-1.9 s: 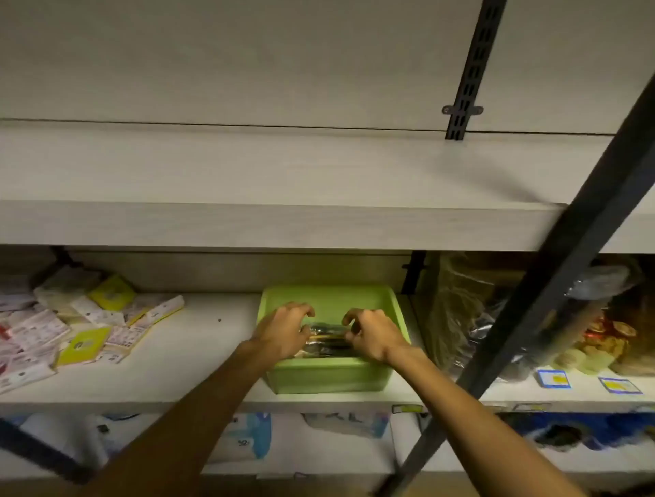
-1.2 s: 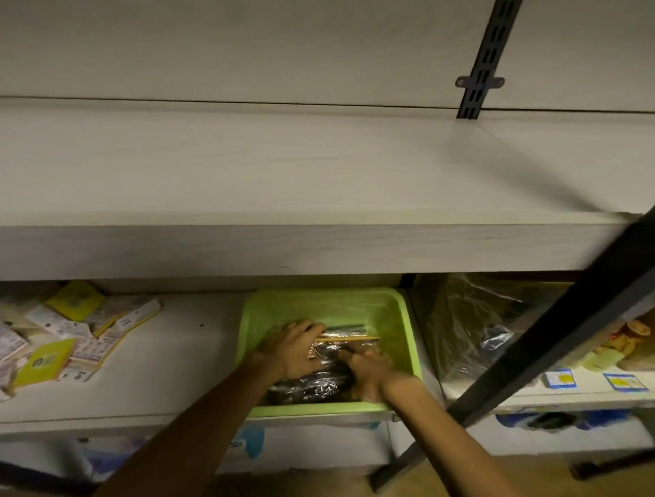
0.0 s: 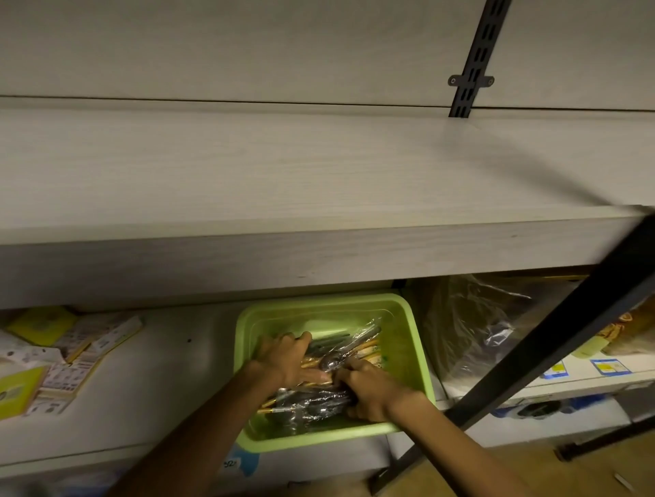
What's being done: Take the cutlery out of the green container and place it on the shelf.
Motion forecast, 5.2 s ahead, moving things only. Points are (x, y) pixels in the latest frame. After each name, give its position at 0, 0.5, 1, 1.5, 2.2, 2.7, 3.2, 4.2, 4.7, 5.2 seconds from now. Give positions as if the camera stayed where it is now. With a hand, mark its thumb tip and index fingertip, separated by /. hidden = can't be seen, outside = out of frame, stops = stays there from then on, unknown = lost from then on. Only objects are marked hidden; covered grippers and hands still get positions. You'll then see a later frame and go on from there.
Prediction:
bunch of spoons and orange chopsticks: (321, 354) (328, 352) (325, 350) (327, 343) (329, 345) (328, 337) (324, 312) (335, 401) outside outside
bunch of wrapped spoons and chopsticks: (327, 395) (329, 395) (332, 396) (331, 393) (333, 397) (340, 387) (352, 362) outside outside outside
left hand: (328, 377)/(307, 340) (329, 369)/(322, 336) (315, 381)/(309, 340) (317, 362)/(313, 337) (317, 358)/(320, 332) (316, 356)/(311, 334) (315, 332)/(308, 307) (338, 414)/(334, 403) outside/(621, 461) outside
right hand: (345, 408)/(336, 378) (345, 408)/(335, 377) (342, 404)/(339, 387) (344, 404)/(334, 379) (348, 396)/(331, 367) (358, 372)/(348, 363) (390, 350)/(367, 331) outside outside outside

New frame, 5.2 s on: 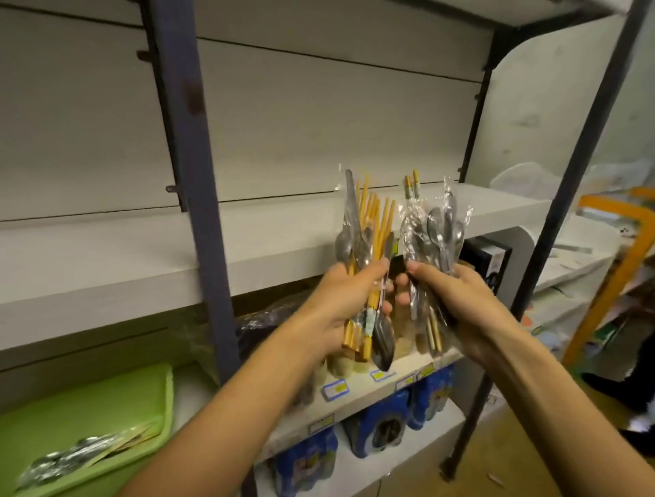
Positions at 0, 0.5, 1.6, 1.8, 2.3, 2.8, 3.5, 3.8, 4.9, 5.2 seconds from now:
bunch of spoons and orange chopsticks: (366, 272) (328, 187) (313, 183) (305, 180) (289, 180) (291, 181) (304, 187) (293, 189) (418, 169) (463, 175)
bunch of wrapped spoons and chopsticks: (430, 261) (381, 177) (353, 175) (352, 173) (345, 179) (332, 173) (338, 181) (333, 189) (458, 163) (491, 171)
left hand: (387, 262)/(385, 271) (330, 186)/(332, 189) (273, 194)/(273, 197) (258, 191)/(263, 193) (243, 186)/(235, 198) (268, 197)/(258, 200) (293, 211)/(281, 203) (276, 211)/(265, 200) (390, 176)/(383, 175) (431, 188)/(431, 186)
right hand: (406, 266)/(395, 275) (360, 184)/(360, 187) (324, 193)/(327, 198) (327, 187)/(329, 191) (328, 197)/(331, 199) (305, 204)/(308, 199) (308, 216)/(316, 212) (304, 222)/(311, 213) (430, 171)/(431, 171) (468, 183)/(470, 180)

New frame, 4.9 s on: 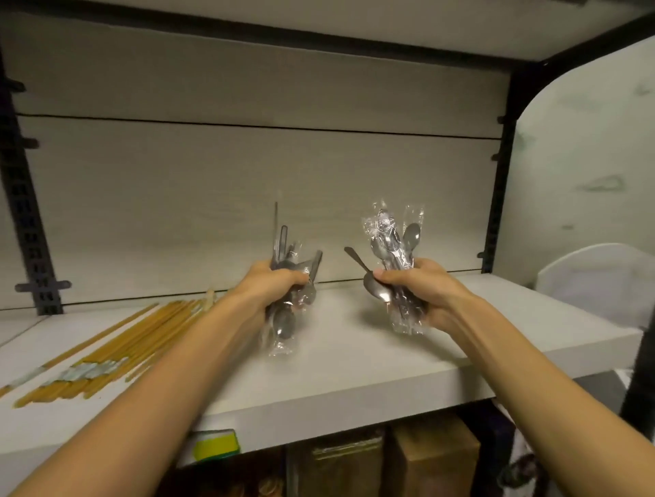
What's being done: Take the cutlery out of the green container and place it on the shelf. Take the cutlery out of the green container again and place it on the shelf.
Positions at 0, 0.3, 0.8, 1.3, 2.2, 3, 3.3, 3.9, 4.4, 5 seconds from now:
bunch of spoons and orange chopsticks: (287, 292) (418, 290) (465, 283) (478, 300) (469, 339) hidden hidden hidden hidden hidden
bunch of wrapped spoons and chopsticks: (397, 272) (492, 278) (499, 280) (512, 297) (535, 336) hidden hidden hidden hidden hidden
left hand: (307, 282)/(303, 277) (398, 295)/(398, 291) (444, 293)/(426, 287) (456, 291)/(409, 282) (122, 455)/(97, 396) outside outside outside outside outside
right hand: (372, 276)/(379, 274) (463, 290)/(468, 284) (475, 297)/(478, 284) (474, 297)/(477, 276) (220, 403)/(236, 321) outside outside outside outside outside

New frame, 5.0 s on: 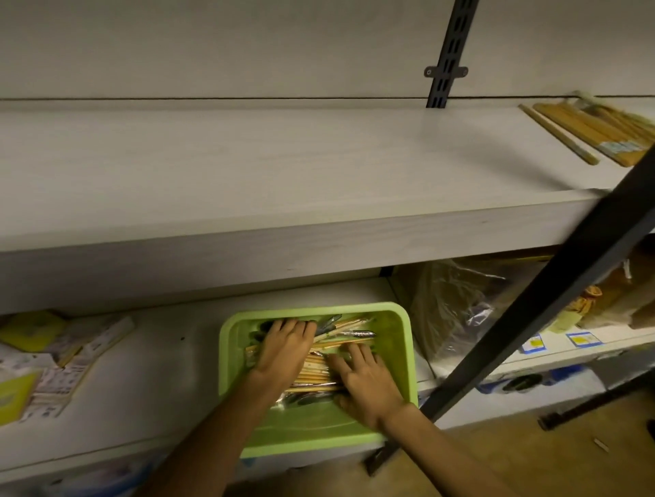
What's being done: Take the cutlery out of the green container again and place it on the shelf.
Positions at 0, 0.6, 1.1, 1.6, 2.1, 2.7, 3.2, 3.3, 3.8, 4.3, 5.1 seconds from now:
bunch of pale chopsticks and spoons: (312, 336) (311, 336) (308, 337) (309, 340) (307, 338) (299, 325) (284, 307) (283, 303) (277, 304) (311, 368) outside
bunch of wrapped chopsticks and metal spoons: (322, 377) (322, 375) (320, 380) (321, 380) (317, 378) (324, 361) (347, 337) (351, 333) (370, 331) (430, 405) outside
left hand: (296, 344)/(311, 323) (292, 345)/(304, 327) (296, 349)/(301, 334) (301, 349)/(305, 331) (305, 346)/(304, 327) (298, 330)/(301, 311) (284, 309)/(284, 291) (285, 306)/(283, 289) (286, 301)/(273, 293) (325, 357)/(323, 347) outside
right hand: (335, 391)/(329, 350) (338, 389)/(331, 364) (338, 395)/(330, 376) (326, 397)/(322, 371) (330, 397)/(328, 375) (366, 355)/(359, 341) (372, 364)/(380, 349) (373, 365)/(383, 350) (378, 370)/(388, 362) (430, 472)/(424, 454) outside

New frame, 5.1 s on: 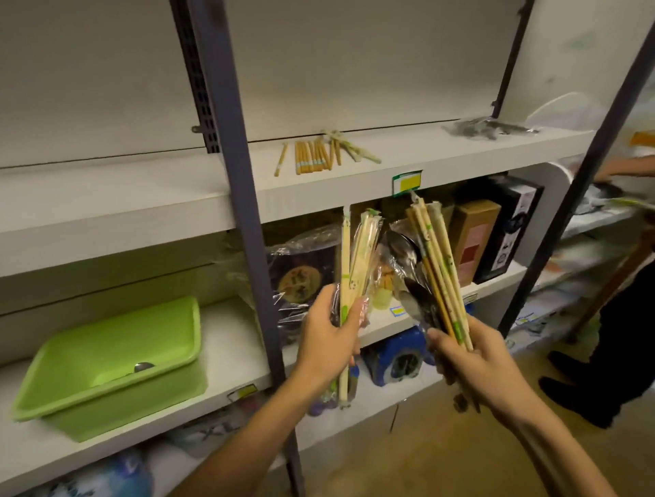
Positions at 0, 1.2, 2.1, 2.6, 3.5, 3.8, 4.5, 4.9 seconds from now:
bunch of pale chopsticks and spoons: (353, 287) (317, 129) (322, 137) (314, 137) (300, 155) (291, 137) (321, 137) (315, 125)
bunch of wrapped chopsticks and metal spoons: (438, 287) (386, 110) (379, 127) (376, 133) (368, 132) (366, 133) (373, 129) (376, 110)
left hand: (362, 298)/(363, 294) (327, 125)/(320, 118) (332, 138)/(323, 127) (327, 130)/(314, 120) (305, 137)/(303, 135) (293, 123)/(294, 117) (332, 139)/(333, 125) (324, 111)/(316, 97)
right hand: (430, 332)/(435, 341) (379, 123)/(383, 128) (375, 138)/(375, 132) (367, 134)/(376, 139) (361, 141)/(375, 140) (359, 147)/(369, 142) (365, 137)/(380, 135) (377, 114)/(380, 121)

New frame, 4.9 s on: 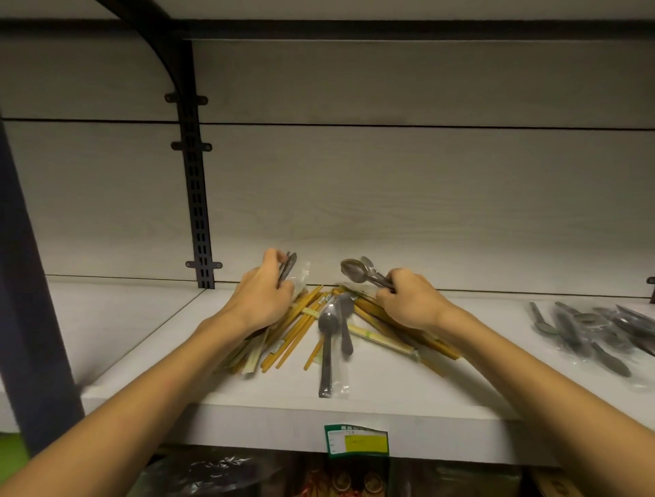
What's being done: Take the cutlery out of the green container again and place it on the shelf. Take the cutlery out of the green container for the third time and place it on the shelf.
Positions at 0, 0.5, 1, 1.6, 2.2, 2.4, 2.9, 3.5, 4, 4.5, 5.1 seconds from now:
bunch of pale chopsticks and spoons: (274, 292) (291, 317) (247, 286) (211, 310) (178, 272) (216, 264) (431, 279) (609, 299) (604, 307) (626, 321) outside
bunch of wrapped chopsticks and metal spoons: (379, 281) (358, 303) (363, 298) (325, 320) (326, 306) (344, 294) (542, 302) outside outside outside outside
left hand: (291, 277)/(289, 258) (329, 325)/(309, 308) (267, 269)/(262, 267) (239, 322)/(225, 301) (219, 269)/(216, 279) (255, 260)/(257, 269) (435, 272)/(434, 279) (570, 299)/(559, 296) (564, 312)/(539, 289) (570, 314)/(542, 290) (443, 372)/(402, 335)
right hand: (378, 286)/(384, 296) (341, 338)/(358, 320) (361, 302)/(370, 312) (323, 333)/(330, 324) (331, 315)/(320, 306) (350, 305)/(337, 296) (544, 321)/(524, 305) outside/(652, 316) outside/(634, 297) outside/(649, 282) (512, 349)/(499, 303)

